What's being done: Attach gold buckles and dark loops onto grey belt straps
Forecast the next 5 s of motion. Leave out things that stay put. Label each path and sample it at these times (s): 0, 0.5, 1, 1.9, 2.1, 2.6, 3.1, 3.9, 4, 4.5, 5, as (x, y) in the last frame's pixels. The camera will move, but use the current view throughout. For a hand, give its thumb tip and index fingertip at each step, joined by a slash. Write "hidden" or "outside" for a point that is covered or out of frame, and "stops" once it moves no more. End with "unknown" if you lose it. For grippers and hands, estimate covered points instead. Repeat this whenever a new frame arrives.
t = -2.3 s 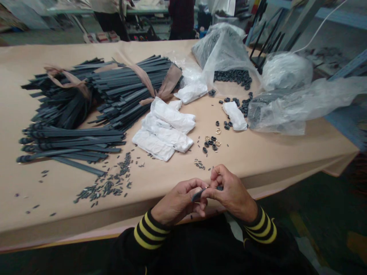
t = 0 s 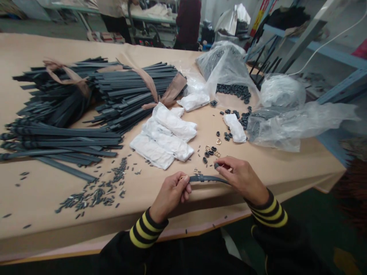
grey belt strap with gold buckle: (211, 179) (222, 178) (226, 191) (220, 176) (225, 186) (217, 206) (212, 210) (202, 214) (202, 213) (202, 210) (198, 216)
small dark loop: (217, 166) (204, 188) (205, 193) (199, 199) (202, 198) (204, 206) (204, 208) (199, 213) (199, 212) (199, 209) (197, 215)
left hand: (192, 177)/(190, 187) (195, 187)/(194, 195) (198, 191)/(198, 197) (203, 201)/(204, 205) (199, 200)/(199, 205) (201, 203)/(197, 212) (200, 206)/(196, 213) (195, 209)/(195, 214) (195, 209)/(194, 214) (197, 207)/(196, 211) (196, 213)/(196, 215)
right hand: (216, 169)/(212, 167) (205, 188)/(203, 185) (204, 191)/(203, 190) (201, 199)/(197, 201) (206, 195)/(201, 192) (208, 212)/(218, 220) (202, 214)/(213, 221) (201, 216)/(207, 227) (200, 215)/(207, 226) (202, 211)/(209, 224) (199, 220)/(208, 226)

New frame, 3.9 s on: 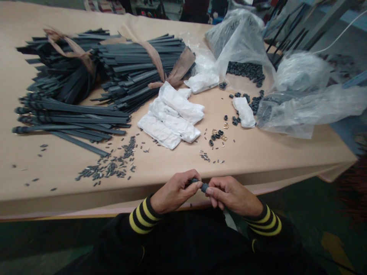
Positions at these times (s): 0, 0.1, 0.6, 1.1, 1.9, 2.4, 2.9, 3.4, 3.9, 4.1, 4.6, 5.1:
grey belt strap with gold buckle: (206, 189) (206, 188) (207, 185) (203, 190) (115, 134) (70, 105) hidden hidden hidden hidden hidden hidden
bunch of grey straps: hidden hidden hidden hidden hidden hidden hidden (132, 62) (115, 51) (56, 59) (121, 76) (253, 111)
right hand: (206, 189)/(210, 200) (205, 189)/(210, 199) (207, 186)/(212, 197) (204, 193)/(211, 199) (213, 154)/(211, 160) (228, 135)/(224, 143) (229, 137)/(227, 141) stops

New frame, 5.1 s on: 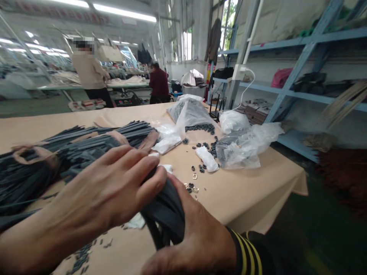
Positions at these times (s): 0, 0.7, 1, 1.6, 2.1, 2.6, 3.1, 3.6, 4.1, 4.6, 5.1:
bunch of grey straps: (163, 206) (226, 169) (221, 167) (226, 177) stops
grey belt strap: hidden hidden hidden (222, 171) (189, 236) (190, 260) (188, 263) (189, 265) (189, 262) (190, 265) (196, 264)
small dark loop: hidden hidden hidden (191, 185) hidden hidden hidden hidden hidden hidden (174, 244)
left hand: (154, 182)/(165, 177) (215, 168)/(215, 165) (205, 169)/(205, 168) (190, 189)/(191, 186) (158, 208)/(159, 225) (161, 224)/(163, 244) (159, 221)/(158, 234) (158, 221)/(155, 232) (152, 212)/(149, 218) (166, 230)/(164, 251) (173, 252)/(178, 243)
right hand: (149, 263)/(163, 170) (223, 170)/(226, 163) (212, 168)/(219, 157) (210, 171)/(210, 171) (184, 235)/(189, 235) (173, 242)/(174, 245) (178, 233)/(169, 238) (179, 232)/(169, 238) (184, 229)/(172, 243) (170, 247)/(171, 250) (173, 249)/(174, 252)

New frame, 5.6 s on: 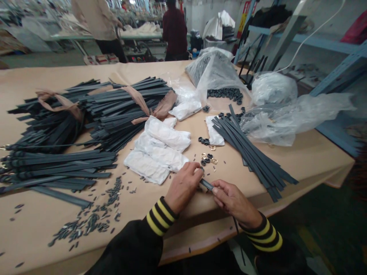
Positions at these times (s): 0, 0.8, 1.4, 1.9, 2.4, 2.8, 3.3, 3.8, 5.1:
grey belt strap: (225, 202) (227, 205) (222, 212) (219, 217) (217, 215) (216, 204) (242, 193) (236, 206) (215, 211)
small dark loop: hidden (204, 195) (195, 200) (196, 204) (199, 201) (200, 190) hidden hidden hidden
gold buckle: hidden hidden hidden hidden hidden (205, 155) (209, 165) (214, 175) (197, 191)
left hand: (198, 176)/(201, 176) (203, 192)/(203, 196) (199, 200)/(199, 198) (197, 202)/(199, 201) (199, 197)/(197, 198) (200, 186)/(198, 199) (216, 161)/(215, 164) (217, 174)/(214, 179) (196, 190)/(199, 187)
right hand: (213, 188)/(210, 191) (208, 194)/(206, 194) (205, 198)/(205, 196) (206, 210)/(212, 224) (200, 201)/(201, 211) (204, 195)/(205, 199) (234, 169)/(232, 174) (219, 178)/(217, 178) (204, 196)/(201, 197)

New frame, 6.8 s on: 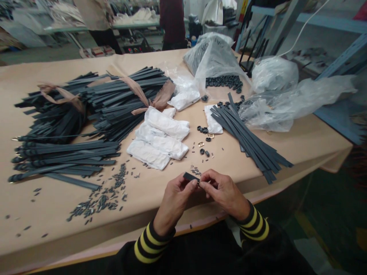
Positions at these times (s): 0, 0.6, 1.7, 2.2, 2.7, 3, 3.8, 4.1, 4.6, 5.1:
grey belt strap: (212, 196) (214, 201) (205, 198) (206, 190) (213, 177) (212, 177) (209, 163) (209, 165) (208, 163) (206, 161)
gold buckle: (198, 184) (197, 187) (189, 191) (184, 184) (181, 176) (179, 178) (179, 183) (181, 185) stops
small dark loop: (207, 154) (207, 154) (207, 154) (207, 154) (205, 151) (204, 154) (196, 178) (198, 180) (195, 181) (194, 181)
left hand: (198, 182)/(199, 185) (197, 182)/(197, 185) (192, 189)/(191, 194) (189, 183)/(187, 185) (193, 175)/(192, 185) (191, 175)/(191, 184) (190, 181)/(192, 187) (192, 183)/(194, 191) (191, 181)/(194, 187) (191, 182)/(195, 187)
right hand: (201, 184)/(201, 184) (199, 186)/(202, 188) (198, 197)/(198, 199) (196, 189)/(199, 193) (206, 153)/(208, 154) (206, 156)/(208, 156) (197, 181)/(200, 183) (201, 183)/(202, 186) (197, 183)/(197, 179) (195, 183)/(197, 179)

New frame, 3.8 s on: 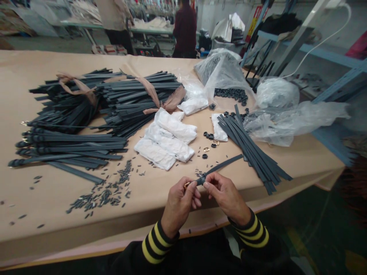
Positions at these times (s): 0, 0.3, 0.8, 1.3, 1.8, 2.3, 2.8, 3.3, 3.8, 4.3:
grey belt strap: (217, 167) (216, 169) (215, 167) (214, 165) (215, 166) (217, 176) (218, 196) (214, 194) (206, 199) (204, 200)
gold buckle: (187, 184) (189, 187) (189, 186) (190, 187) (190, 188) (191, 189) (193, 195) (192, 191) hidden hidden
small dark loop: (202, 180) (204, 183) (202, 183) (201, 183) (199, 187) (204, 190) (206, 196) (204, 193) (202, 198) (200, 200)
left hand: (198, 183)/(198, 189) (199, 186)/(199, 194) (198, 183)/(200, 190) (198, 184)/(201, 189) (199, 188)/(203, 187) (201, 191)/(202, 192) (204, 193)/(202, 200) (201, 193)/(199, 198) (200, 198)/(200, 204) (199, 201)/(198, 201)
right hand: (204, 184)/(206, 186) (207, 187)/(208, 189) (204, 186)/(203, 182) (201, 186)/(204, 182) (200, 191)/(199, 189) (213, 182)/(209, 178) (210, 199)/(215, 207) (209, 196)/(212, 204) (206, 200)/(212, 212) (202, 200)/(210, 211)

